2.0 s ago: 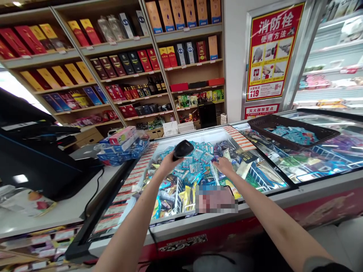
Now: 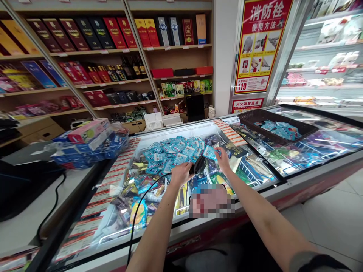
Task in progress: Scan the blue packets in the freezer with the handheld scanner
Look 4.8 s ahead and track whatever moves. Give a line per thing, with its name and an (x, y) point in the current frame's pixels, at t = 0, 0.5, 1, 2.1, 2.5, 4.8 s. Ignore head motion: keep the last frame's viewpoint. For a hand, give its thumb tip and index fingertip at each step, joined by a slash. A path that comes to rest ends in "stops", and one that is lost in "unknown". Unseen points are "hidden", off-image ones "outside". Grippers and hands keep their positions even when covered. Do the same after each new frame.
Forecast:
black handheld barcode scanner: (199, 165) (199, 165) (199, 161) (190, 156) (185, 156) (195, 158)
small blue packet: (211, 153) (211, 154) (212, 154) (224, 152) (225, 155) (225, 155)
left hand: (193, 172)/(193, 166) (195, 172)/(194, 166) (196, 170)/(194, 164) (190, 165)/(186, 159) (187, 164)/(182, 159) (196, 166)/(191, 163)
right hand: (216, 152)/(215, 150) (216, 152)/(215, 150) (217, 152)/(217, 150) (227, 152)/(228, 148) (201, 163)/(204, 163) unknown

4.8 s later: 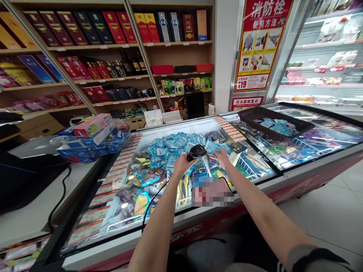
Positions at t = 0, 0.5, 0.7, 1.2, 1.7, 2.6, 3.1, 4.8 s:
black handheld barcode scanner: (196, 152) (197, 152) (197, 152) (196, 150) (195, 150) (189, 147) (189, 147) (193, 148)
small blue packet: hidden (212, 148) (212, 147) (220, 147) (225, 149) (230, 144) stops
left hand: (198, 159)/(193, 156) (198, 159)/(193, 158) (198, 159)/(193, 157) (196, 159)/(192, 157) (196, 157)/(192, 157) (191, 153)/(187, 154) stops

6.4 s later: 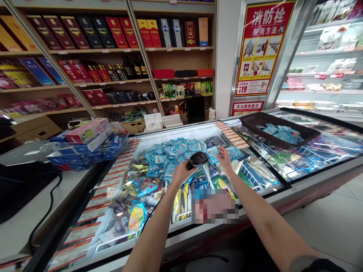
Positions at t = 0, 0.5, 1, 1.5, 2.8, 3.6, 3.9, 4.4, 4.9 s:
black handheld barcode scanner: (198, 159) (199, 159) (199, 159) (199, 159) (195, 159) (188, 158) (188, 158) (189, 159) (192, 158)
small blue packet: (213, 155) (213, 155) (213, 155) (213, 155) (236, 156) hidden hidden hidden hidden
left hand: (198, 167)/(194, 165) (200, 167)/(195, 163) (200, 167)/(195, 164) (200, 167)/(195, 164) (196, 166)/(192, 164) (189, 166)/(184, 165) (189, 166)/(184, 165) (190, 166)/(185, 165) (192, 166)/(188, 165)
right hand: (217, 153)/(218, 148) (217, 154)/(218, 149) (217, 154)/(218, 149) (217, 154)/(218, 149) (229, 157)/(230, 152) (205, 161)/(209, 157) (211, 158)/(213, 156) (204, 158)/(208, 157) (216, 153)/(217, 153)

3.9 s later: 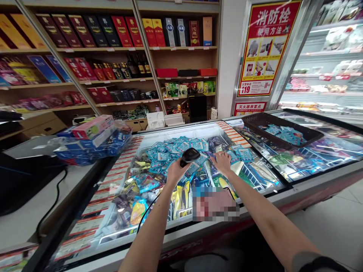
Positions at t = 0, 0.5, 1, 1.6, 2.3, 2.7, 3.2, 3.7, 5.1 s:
black handheld barcode scanner: (190, 156) (191, 157) (194, 156) (200, 156) (202, 157) (202, 157) (202, 158) (198, 157) (192, 156)
small blue packet: hidden hidden (212, 151) (216, 150) (217, 151) (217, 151) (217, 151) (230, 152) (236, 152)
left hand: (191, 163)/(186, 162) (192, 164)/(188, 162) (194, 164)/(190, 162) (201, 164)/(196, 162) (203, 165)/(198, 163) (203, 165)/(198, 163) (203, 166)/(199, 163) (199, 165)/(194, 163) (194, 164)/(189, 162)
right hand: (213, 157)/(215, 154) (206, 156)/(209, 155) (218, 151)/(219, 152) (221, 153)/(223, 154) (220, 154)/(221, 156) (219, 154)/(222, 157) (220, 154)/(221, 156) (234, 153)/(236, 150) (206, 165)/(206, 162)

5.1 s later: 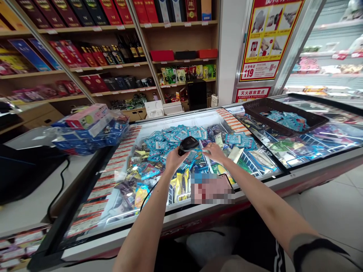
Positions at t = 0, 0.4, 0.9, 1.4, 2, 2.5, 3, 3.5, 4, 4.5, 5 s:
black handheld barcode scanner: (188, 144) (186, 145) (191, 145) (197, 145) (198, 145) (200, 146) stops
small blue packet: hidden (198, 152) (208, 145) (210, 144) stops
left hand: (190, 152)/(185, 150) (187, 153)/(182, 151) (191, 153)/(187, 152) (198, 153)/(192, 150) (199, 153)/(194, 151) (201, 154)/(196, 151) stops
right hand: (203, 153)/(203, 150) (194, 155)/(197, 150) (212, 145)/(215, 145) (214, 145)/(216, 144) (214, 144)/(214, 141) (214, 144)/(213, 144) (214, 145)/(214, 147) (213, 147)/(215, 150) (213, 147)/(214, 150) (213, 147)/(215, 151) (213, 147)/(217, 151)

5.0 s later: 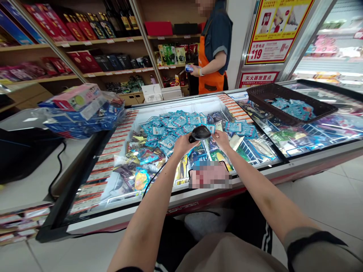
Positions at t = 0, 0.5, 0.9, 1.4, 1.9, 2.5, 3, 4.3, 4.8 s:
black handheld barcode scanner: (200, 134) (198, 133) (198, 132) (187, 131) (182, 130) (183, 130) (183, 131) (192, 132) (196, 132)
small blue packet: (210, 129) (214, 128) (228, 129) (230, 127) stops
small blue packet: hidden hidden hidden hidden hidden (199, 125) (201, 126) (206, 131) (207, 128)
left hand: (200, 141)/(195, 138) (199, 140)/(194, 138) (198, 139)/(193, 138) (188, 138)/(184, 136) (182, 137)/(178, 135) (183, 138)/(179, 137) (183, 138)/(179, 138) (192, 140)/(187, 138) (196, 139)/(191, 137)
right hand: (211, 134)/(215, 138) (219, 131)/(222, 126) (231, 131)/(233, 127) (220, 130)/(220, 126) (198, 132)/(198, 126) (202, 127)/(208, 122) (203, 130)/(209, 124) (210, 131)/(212, 129) (213, 131)/(214, 130)

